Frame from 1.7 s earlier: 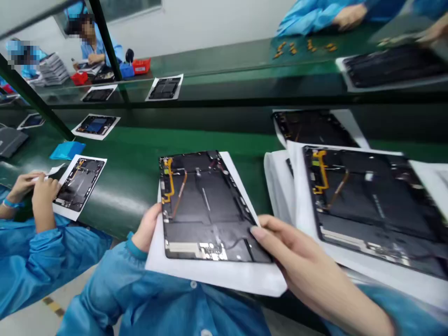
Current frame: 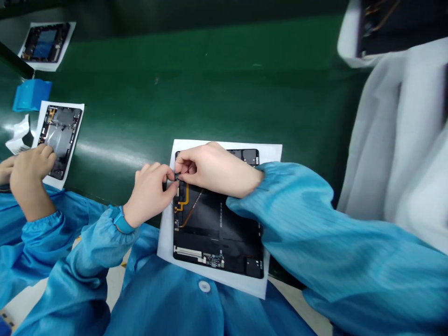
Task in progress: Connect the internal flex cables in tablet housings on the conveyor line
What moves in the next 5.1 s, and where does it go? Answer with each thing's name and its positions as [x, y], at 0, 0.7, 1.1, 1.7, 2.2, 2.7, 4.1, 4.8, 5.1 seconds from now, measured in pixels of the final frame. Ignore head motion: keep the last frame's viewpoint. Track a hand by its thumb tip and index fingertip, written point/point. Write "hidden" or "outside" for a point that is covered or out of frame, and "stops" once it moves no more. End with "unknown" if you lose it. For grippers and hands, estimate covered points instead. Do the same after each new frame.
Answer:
left hand: [173, 183]/[172, 183] [173, 179]/[170, 183] [183, 172]/[179, 177] [193, 176]/[191, 181] [199, 174]/[194, 179] [168, 197]/[167, 198] [173, 208]/[169, 214] [174, 204]/[170, 211] [174, 200]/[168, 207]
right hand: [187, 173]/[180, 176] [201, 186]/[194, 188] [205, 187]/[199, 188] [208, 186]/[205, 187] [209, 185]/[206, 189] [186, 202]/[183, 203] [183, 192]/[178, 198] [184, 188]/[178, 192] [184, 183]/[178, 188]

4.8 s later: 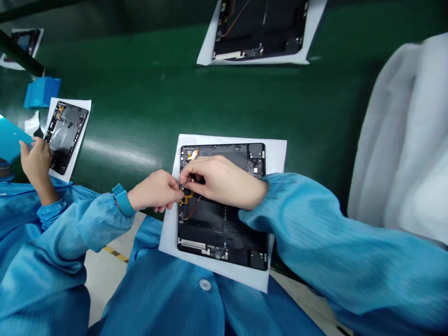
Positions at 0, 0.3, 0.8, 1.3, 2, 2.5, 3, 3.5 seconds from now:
left hand: [178, 198]/[173, 203] [177, 193]/[172, 199] [177, 187]/[173, 194] [178, 181]/[174, 190] [177, 173]/[175, 181] [181, 167]/[185, 174] [184, 167]/[187, 174] [187, 172]/[185, 177]
right hand: [188, 182]/[182, 186] [188, 177]/[182, 181] [190, 173]/[182, 177] [191, 170]/[183, 173] [194, 171]/[187, 175] [205, 175]/[201, 181] [207, 176]/[203, 180] [208, 175]/[208, 182]

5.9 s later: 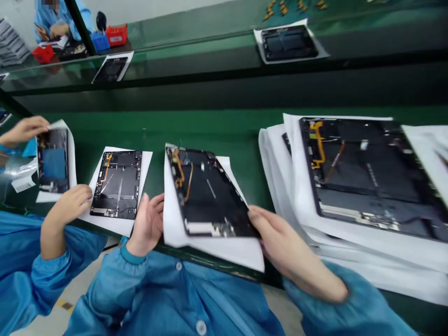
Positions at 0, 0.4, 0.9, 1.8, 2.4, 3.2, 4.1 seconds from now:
black tablet housing on white foam sheet: [209, 193] [214, 235] [219, 234] stops
left hand: [157, 197]/[172, 198] [176, 231]/[173, 221] [165, 224]/[165, 229] [176, 208]/[174, 211] [177, 206]/[176, 211] [188, 202]/[186, 206] [192, 203]/[194, 206]
right hand: [241, 208]/[238, 217] [260, 268]/[257, 242] [181, 189]/[178, 188] [184, 199]/[179, 202] [193, 208]/[192, 212] [203, 213]/[201, 216] [205, 210]/[202, 212]

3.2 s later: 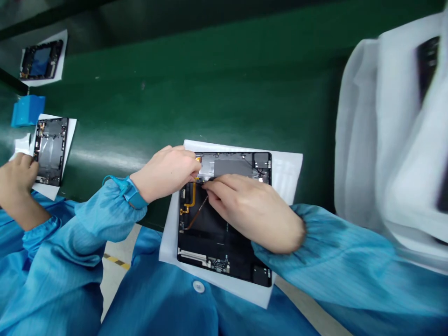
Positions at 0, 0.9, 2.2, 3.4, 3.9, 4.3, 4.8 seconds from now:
left hand: [191, 176]/[189, 181] [197, 178]/[199, 180] [181, 185]/[180, 186] [179, 214]/[173, 224] [175, 207]/[174, 214] [177, 206]/[174, 212] [178, 198]/[174, 206]
right hand: [210, 190]/[207, 192] [213, 187]/[209, 188] [204, 193]/[196, 192] [188, 204]/[179, 207] [188, 192]/[181, 194] [189, 188]/[181, 191] [189, 181]/[180, 182]

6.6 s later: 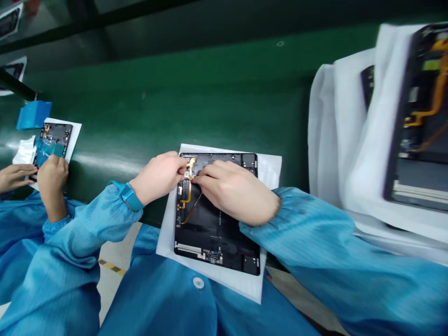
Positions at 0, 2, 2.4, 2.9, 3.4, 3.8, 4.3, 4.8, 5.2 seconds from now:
black tablet housing on white foam sheet: [218, 213] [111, 138] [111, 144] stops
black tablet housing on white foam sheet: [423, 117] [423, 117] [438, 113] [438, 106] outside outside [434, 139] stops
black tablet housing on white foam sheet: hidden hidden hidden hidden hidden outside [208, 190] [205, 198] [203, 197]
left hand: [180, 174]/[180, 179] [143, 168]/[131, 155] [386, 205]/[377, 184] outside/[439, 181] unknown
right hand: [199, 181]/[195, 186] [381, 209]/[360, 196] outside outside unknown

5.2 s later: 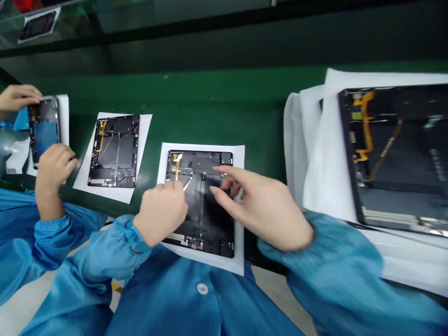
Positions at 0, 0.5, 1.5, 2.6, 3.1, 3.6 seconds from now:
left hand: [174, 196]/[174, 197] [158, 192]/[158, 178] [167, 176]/[166, 176] [177, 165]/[175, 172] [182, 172]/[188, 175] [182, 167]/[184, 171]
right hand: [215, 187]/[212, 172] [166, 161]/[170, 152] [182, 167]/[174, 171] [195, 178]/[192, 182] [196, 177]/[192, 180] [197, 176]/[194, 178]

